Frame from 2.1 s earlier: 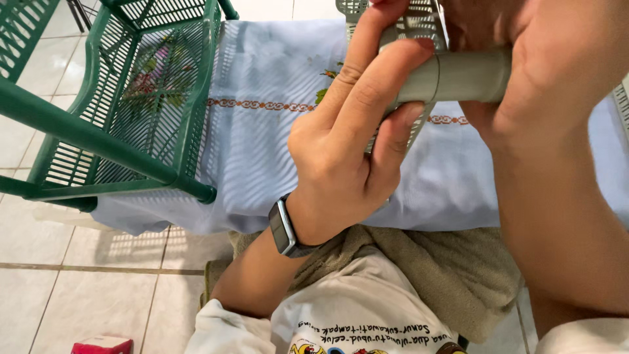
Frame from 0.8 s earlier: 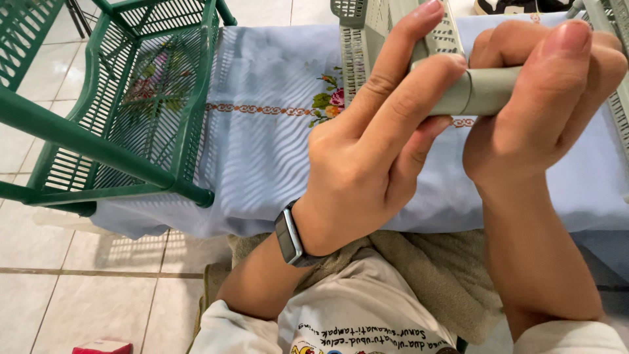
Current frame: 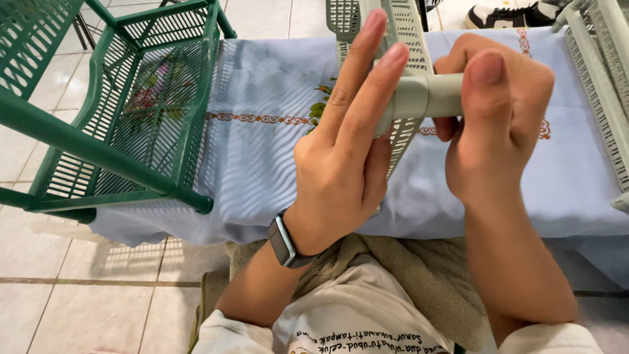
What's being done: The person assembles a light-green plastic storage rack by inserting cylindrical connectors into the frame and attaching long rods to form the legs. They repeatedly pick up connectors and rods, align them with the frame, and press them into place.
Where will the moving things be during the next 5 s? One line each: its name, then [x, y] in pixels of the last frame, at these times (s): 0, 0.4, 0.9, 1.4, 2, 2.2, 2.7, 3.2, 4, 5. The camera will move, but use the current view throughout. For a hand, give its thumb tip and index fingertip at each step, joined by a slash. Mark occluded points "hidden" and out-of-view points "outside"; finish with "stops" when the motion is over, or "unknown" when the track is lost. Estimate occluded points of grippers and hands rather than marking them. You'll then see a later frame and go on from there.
light-green slotted rack tray: [401, 59] [385, 71] [371, 84] stops
short light-green cylindrical connector: [460, 95] [377, 135] stops
left hand: [365, 128]/[382, 77] [375, 132]/[340, 82] [351, 173]/[315, 129] [361, 217]/[335, 186] [389, 242]/[400, 226] [401, 245]/[418, 229] [438, 235]/[467, 212] [510, 197]/[551, 168] outside outside
right hand: [494, 69]/[450, 125] [531, 106]/[446, 133] [493, 151]/[423, 164] [476, 182]/[419, 192] [433, 198]/[416, 208] [443, 198]/[426, 207] [491, 191]/[474, 205] [586, 183]/[551, 202] outside outside

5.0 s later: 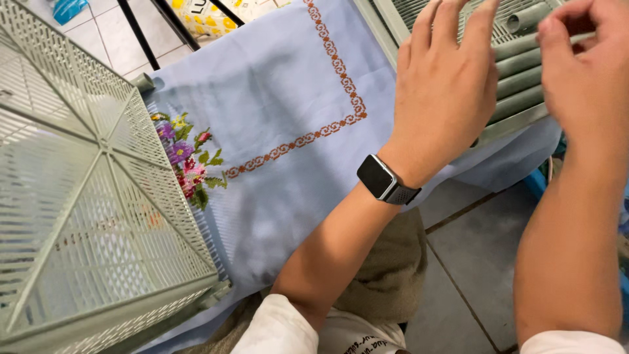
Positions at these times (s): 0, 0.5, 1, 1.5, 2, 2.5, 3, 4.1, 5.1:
short light-green cylindrical connector: [529, 18] [529, 18] [539, 4] [517, 20] [495, 56] [491, 60] [473, 79] [312, 261] [251, 313]
left hand: [480, 63]/outside [463, 81]/[461, 24] [473, 78]/[466, 27] [486, 69]/[471, 6] [468, 81]/[461, 26] [464, 82]/[458, 34] [457, 92]/[447, 41] [360, 198]/[340, 163] [306, 274]/[275, 248]
right hand: [556, 43]/[553, 41] [534, 30]/[519, 6] [533, 21]/[547, 9] [503, 24]/[510, 4] [484, 55]/[473, 59] [479, 57]/[465, 71] [471, 67]/[467, 60] [376, 182]/[358, 159] [310, 261]/[300, 238]

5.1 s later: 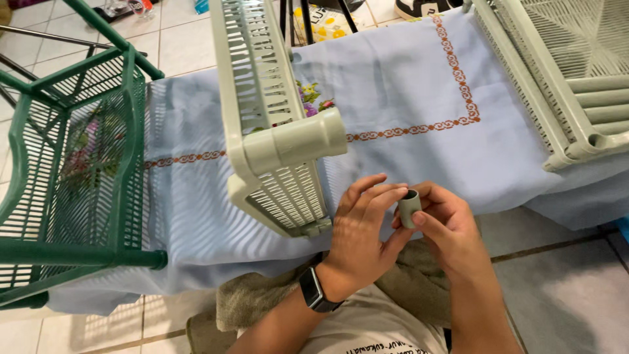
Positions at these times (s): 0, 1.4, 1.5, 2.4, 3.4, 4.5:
light-green slotted rack tray: [270, 108] [270, 108] [270, 108] [248, 117] [248, 114] [243, 121]
short light-green cylindrical connector: [310, 138] [310, 138] [310, 138] [234, 119] [236, 79] [225, 83]
short light-green cylindrical connector: [410, 208] [360, 207] [360, 207] [354, 217] [337, 240] [324, 252]
left hand: [412, 223]/[402, 188] [315, 265]/[313, 259] [308, 262]/[298, 252] [284, 222]/[283, 211] [282, 233]/[278, 221] [277, 248]/[270, 235]
right hand: [416, 215]/[402, 199] [357, 220]/[358, 197] [356, 221]/[358, 198] [354, 230]/[353, 206] [335, 256]/[333, 229] [325, 259]/[327, 247]

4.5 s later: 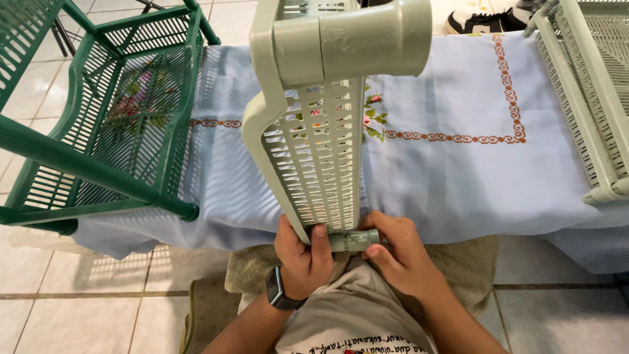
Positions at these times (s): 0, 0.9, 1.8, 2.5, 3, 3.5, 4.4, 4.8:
light-green slotted rack tray: [314, 98] [317, 106] [340, 114] [329, 114] [367, 105] [387, 107] [345, 96] [344, 108]
short light-green cylindrical connector: [375, 41] [387, 56] [451, 50] [419, 73] [507, 96] hidden hidden hidden
left hand: [320, 226]/[313, 213] [315, 231]/[306, 214] [326, 228]/[318, 221] [322, 235]/[314, 225] [337, 231]/[326, 224] [339, 232]/[330, 225] [294, 213]/[302, 206] [298, 214]/[308, 201]
right hand: [365, 245]/[363, 237] [350, 255]/[360, 247] [359, 247]/[363, 221] [353, 253]/[360, 235] [358, 244]/[350, 223] [376, 235]/[384, 223] [440, 197]/[502, 161] [430, 200]/[428, 179]

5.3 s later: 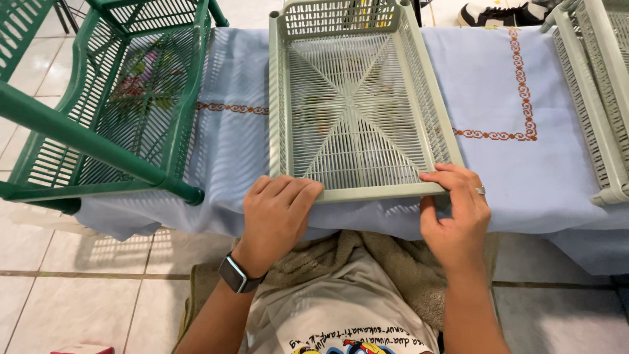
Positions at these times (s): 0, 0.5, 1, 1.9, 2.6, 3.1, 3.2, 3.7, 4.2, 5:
left hand: [308, 196]/[318, 184] [299, 206]/[281, 171] [287, 198]/[282, 179] [297, 193]/[275, 173] [297, 195]/[275, 172] [296, 195]/[274, 175] [296, 197]/[276, 174] [313, 213]/[283, 179] [424, 218]/[426, 178] [613, 223]/outside
right hand: [428, 192]/[429, 177] [424, 198]/[440, 178] [435, 200]/[438, 186] [418, 193]/[440, 180] [418, 192]/[444, 181] [415, 193]/[443, 180] [417, 191]/[443, 181] [433, 202]/[455, 172] [475, 198]/[498, 172] [625, 195]/outside

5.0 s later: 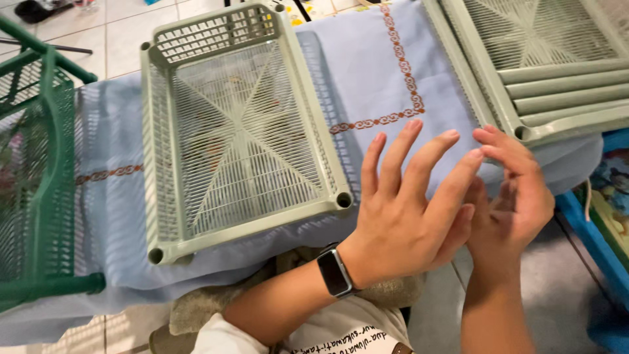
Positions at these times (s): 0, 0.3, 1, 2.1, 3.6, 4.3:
long light-green rod: [560, 68] [560, 68] [560, 68] [575, 15] [448, 84] [445, 86]
left hand: [468, 199]/[481, 149] [493, 145]/[513, 101] [504, 77]/[505, 63] [549, 23]/[526, 4] [437, 102]/[435, 68] [439, 106]/[434, 72]
right hand: [474, 167]/[488, 147] [535, 132]/[544, 119] [514, 146]/[519, 138] [540, 140]/[573, 123] [442, 131]/[430, 121] [444, 134]/[430, 127]

